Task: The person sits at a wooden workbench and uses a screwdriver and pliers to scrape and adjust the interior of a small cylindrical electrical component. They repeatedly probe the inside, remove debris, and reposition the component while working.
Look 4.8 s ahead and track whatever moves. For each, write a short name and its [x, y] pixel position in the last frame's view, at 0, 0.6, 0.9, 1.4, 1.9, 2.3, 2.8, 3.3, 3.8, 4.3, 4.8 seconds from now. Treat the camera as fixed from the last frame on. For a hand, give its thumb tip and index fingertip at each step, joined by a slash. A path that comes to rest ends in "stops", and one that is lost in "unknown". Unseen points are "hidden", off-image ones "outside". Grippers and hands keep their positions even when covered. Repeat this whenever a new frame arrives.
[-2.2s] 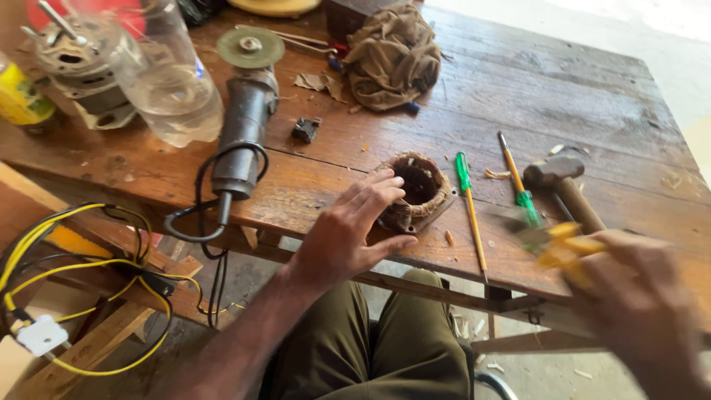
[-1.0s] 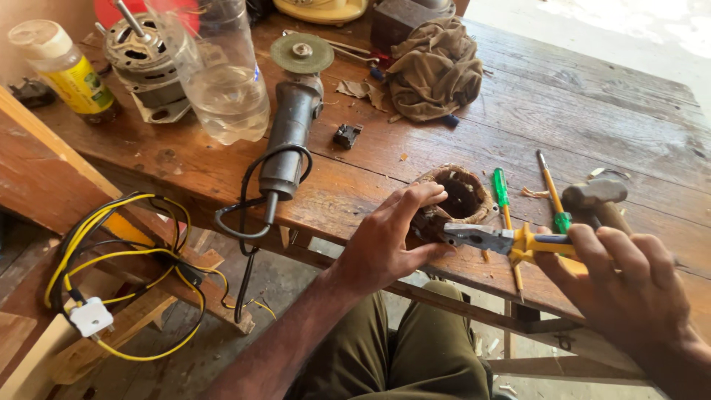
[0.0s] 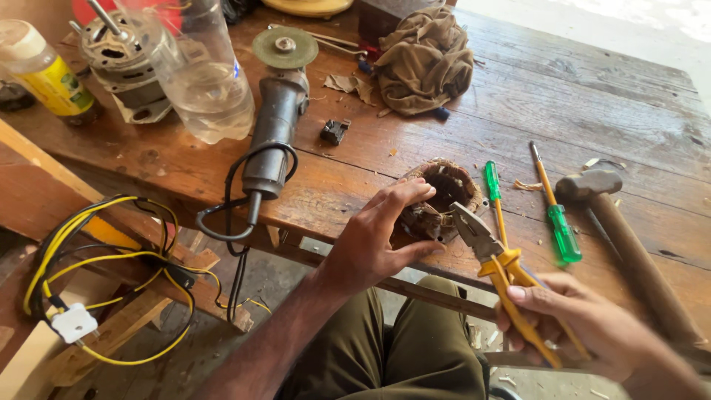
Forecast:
cylindrical motor stator: [440, 200] [440, 201] [445, 199] [440, 193] [433, 189] [432, 189] [435, 189] [434, 189] [435, 182] [437, 177] [436, 176]
yellow-handled pliers: [500, 264] [508, 224] [566, 219] [474, 300] [473, 284] [543, 260] [524, 221] [559, 265] stops
long green-handled screwdriver with yellow shaft: [498, 213] [498, 213] [498, 213] [498, 213] [498, 213] [498, 213] [498, 213] [498, 214] [588, 218] [577, 227] [566, 218]
left hand: [442, 253]/[430, 190] [441, 251]/[434, 203] [447, 249]/[440, 205] [460, 250]/[441, 204] [456, 239]/[440, 200] [461, 240]/[440, 201] [463, 240]/[441, 197] [463, 242]/[441, 200] [455, 236]/[435, 193] [453, 230]/[436, 188] [454, 231]/[438, 187]
right hand: [514, 293]/[510, 321] [505, 266]/[519, 252] [548, 265]/[556, 242] [484, 327]/[448, 314] [489, 319]/[463, 324] [530, 291]/[554, 281] [511, 238]/[527, 232] [505, 234]/[514, 231] [510, 210]/[523, 212] [497, 207]/[511, 210] [501, 197]/[510, 200]

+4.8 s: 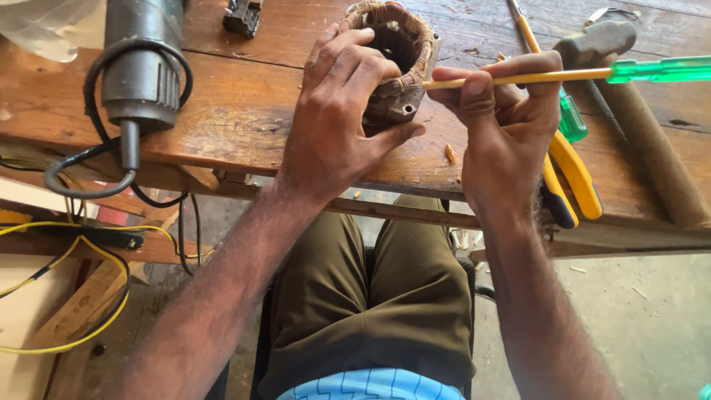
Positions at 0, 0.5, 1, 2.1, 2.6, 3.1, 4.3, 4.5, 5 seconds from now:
long green-handled screwdriver with yellow shaft: [578, 76] [571, 145] [547, 140] [607, 168] [597, 170] [560, 153] [602, 159] [563, 127] [570, 151]
left hand: [422, 131]/[394, 73] [427, 126]/[392, 72] [424, 122]/[396, 65] [415, 126]/[395, 60] [416, 126]/[397, 58] [419, 126]/[395, 62] [414, 123]/[394, 57] stops
right hand: [478, 72]/[491, 75] [463, 109]/[511, 109] [447, 101]/[486, 110] [473, 100]/[480, 104] [480, 96]/[481, 99] [499, 117]/[482, 108] [476, 107]/[505, 113] [459, 92]/[480, 92] [461, 106]/[472, 109]

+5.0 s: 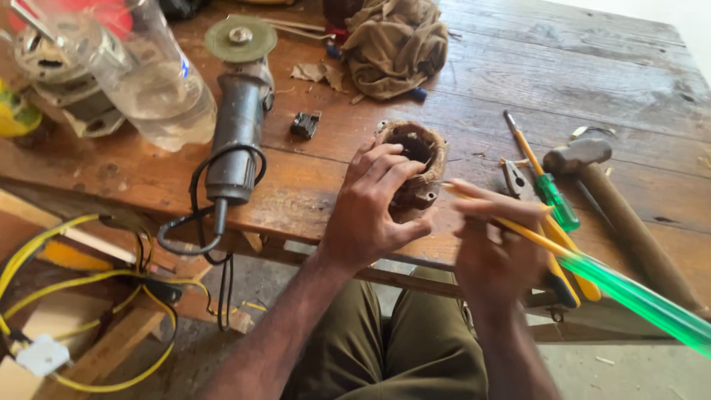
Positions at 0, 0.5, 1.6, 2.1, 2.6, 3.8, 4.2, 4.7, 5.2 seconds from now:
cylindrical motor stator: [412, 160] [412, 160] [414, 159] [414, 160] [415, 163] [415, 165] [412, 167] [384, 151] [384, 151]
long green-handled screwdriver with yellow shaft: [552, 248] [522, 236] [540, 272] [550, 282] [568, 245] [516, 270] [544, 170] [553, 142] [521, 139]
left hand: [433, 213]/[418, 164] [427, 220]/[416, 169] [433, 212]/[418, 171] [431, 212]/[418, 169] [433, 218]/[420, 177] [435, 218]/[421, 175] [433, 216]/[423, 174] [552, 166]/[584, 123] [509, 152]/[549, 130]
right hand: [470, 205]/[479, 208] [451, 202]/[460, 204] [470, 212]/[490, 221] [462, 207]/[481, 210] [479, 213]/[495, 215] [448, 214]/[459, 214] [449, 182]/[467, 184] [447, 173]/[461, 157] [525, 250]/[558, 249]

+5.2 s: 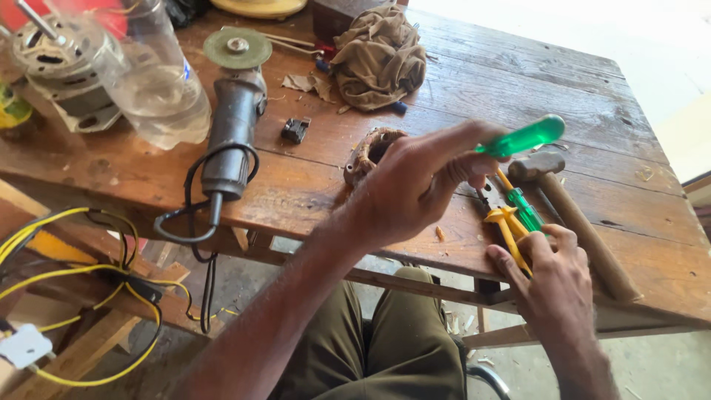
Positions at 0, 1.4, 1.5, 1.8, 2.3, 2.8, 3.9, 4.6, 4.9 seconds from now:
yellow-handled pliers: [503, 217] [677, 109] outside outside outside [702, 134] [698, 150] [614, 148] [507, 201]
long green-handled screwdriver with yellow shaft: [489, 149] [484, 128] [480, 127] [462, 139] [461, 141] [470, 139] [478, 142] [478, 91] [392, 128]
left hand: [479, 160]/[510, 141] [488, 142]/[494, 138] [486, 139]/[495, 135] [470, 149]/[476, 143] [467, 153]/[481, 139] [472, 153]/[495, 133] [478, 154]/[501, 141] [473, 122]/[491, 97] [408, 132]/[417, 101]
right hand: [494, 252]/[523, 252] [654, 160]/[668, 179] [684, 156]/[676, 186] [678, 156]/[683, 187] [677, 169]/[662, 201] [672, 172]/[660, 212] [624, 189]/[630, 201] [588, 200]/[609, 210] [511, 236]/[524, 218]

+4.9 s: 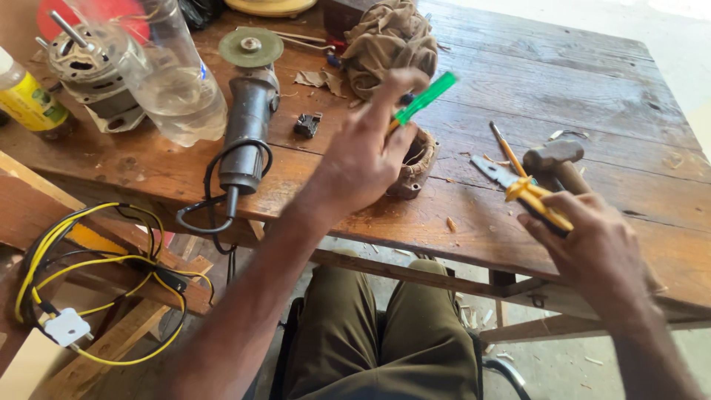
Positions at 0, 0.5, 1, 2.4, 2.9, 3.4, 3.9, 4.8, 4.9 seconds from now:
cylindrical motor stator: [416, 162] [415, 155] [413, 159] [407, 150] stops
yellow-handled pliers: [522, 191] [504, 202] stops
long green-handled screwdriver with yellow shaft: [400, 119] [398, 138] [379, 125] [437, 235] [442, 232] [440, 231] [440, 231] [442, 224] [441, 223]
left hand: [416, 123]/[425, 91] [412, 181]/[405, 174] [403, 154]/[411, 143] [427, 195]/[408, 152] [430, 192]/[410, 161] stops
right hand: [526, 227]/[540, 208] [502, 230]/[519, 213] [466, 197]/[478, 184] [446, 275]/[449, 240] [449, 276]/[454, 239] [443, 264]/[447, 233] [449, 272]/[454, 238] [450, 253]/[450, 225] [447, 254]/[451, 227]

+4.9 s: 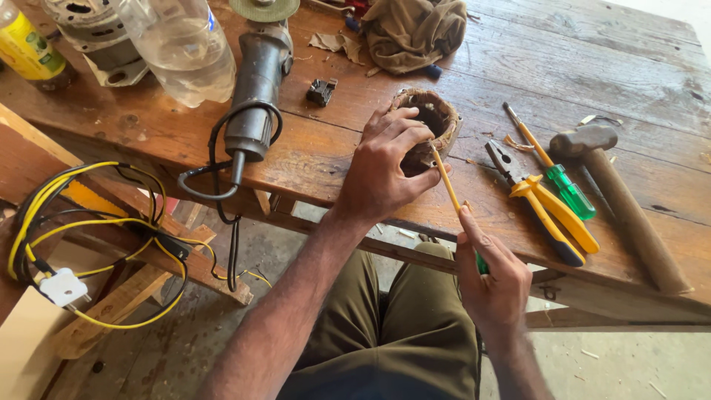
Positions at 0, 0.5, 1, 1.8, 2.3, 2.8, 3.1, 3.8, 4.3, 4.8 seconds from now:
cylindrical motor stator: [427, 127] [433, 120] [424, 118] [424, 142] [424, 125] [426, 124] [427, 124] [412, 162] [418, 143] [424, 123]
long green-handled screwdriver with yellow shaft: [458, 208] [525, 180] [532, 165] [536, 165] [490, 210] [483, 215] [492, 203] hidden hidden [378, 184]
left hand: [443, 171]/[431, 137] [434, 154]/[431, 139] [433, 146]/[433, 130] [442, 116]/[443, 115] [430, 170]/[435, 134] [444, 174]/[436, 132] [450, 174]/[439, 133] [446, 172]/[437, 139] [441, 183]/[431, 131] [444, 171]/[436, 129]
right hand: [461, 240]/[468, 212] [521, 210]/[538, 183] [522, 191]/[542, 165] [525, 191]/[544, 166] [504, 238]/[511, 213] [494, 244]/[498, 218] [509, 232]/[504, 222] [428, 112]/[437, 108] [366, 69]/[364, 42] [272, 201]/[298, 212]

